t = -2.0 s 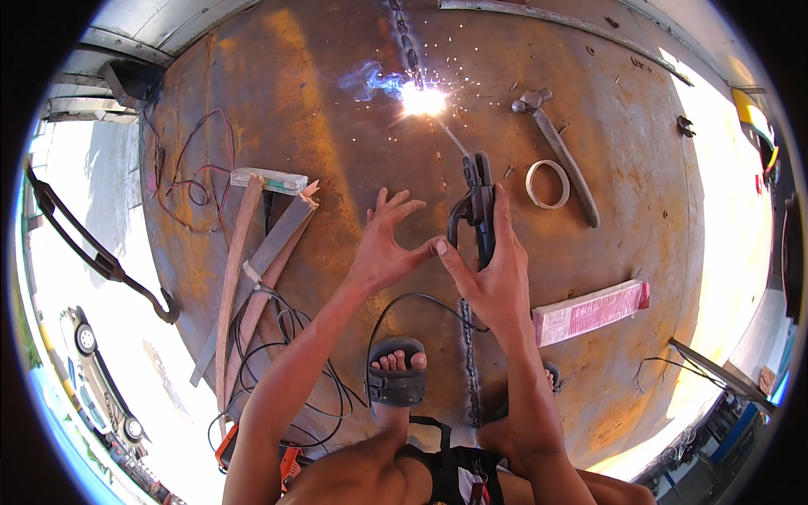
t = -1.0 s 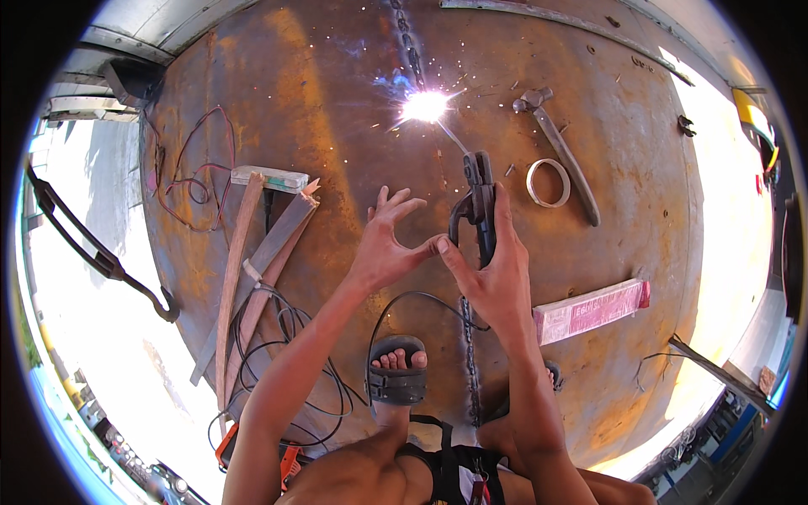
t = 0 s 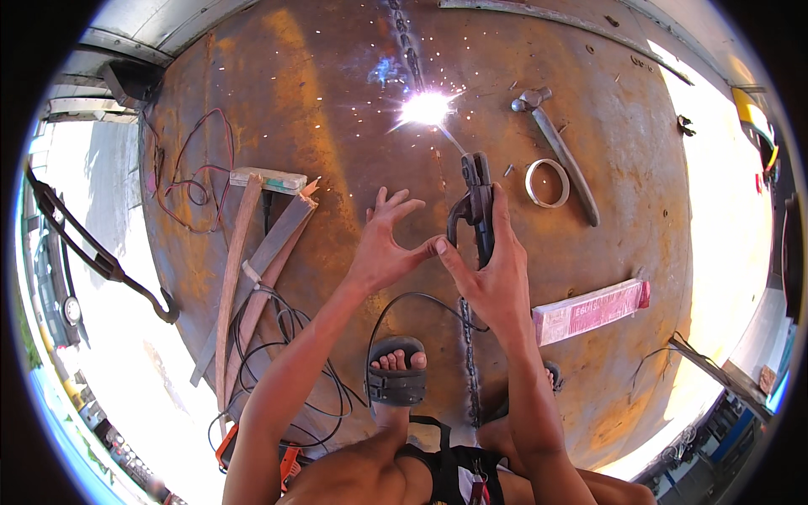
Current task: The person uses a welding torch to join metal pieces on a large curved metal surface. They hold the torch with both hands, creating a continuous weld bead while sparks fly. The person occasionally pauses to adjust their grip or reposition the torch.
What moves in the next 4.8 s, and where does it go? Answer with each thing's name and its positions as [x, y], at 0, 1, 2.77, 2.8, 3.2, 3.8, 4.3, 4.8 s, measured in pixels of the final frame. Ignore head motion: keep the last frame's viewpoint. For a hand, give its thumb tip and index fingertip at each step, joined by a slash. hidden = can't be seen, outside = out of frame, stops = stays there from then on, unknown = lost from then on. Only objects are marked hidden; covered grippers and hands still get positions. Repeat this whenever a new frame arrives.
black welding electrode holder with rod: [477, 206] [477, 206] [475, 209] [476, 210] [480, 206] [497, 213] [484, 209] [479, 208]
right hand: [440, 244]/[498, 183] [441, 244]/[500, 184] [440, 247]/[497, 187] [440, 247]/[497, 186] [442, 243]/[503, 183] [456, 248]/[511, 206] [443, 250]/[497, 197] [442, 248]/[497, 193]

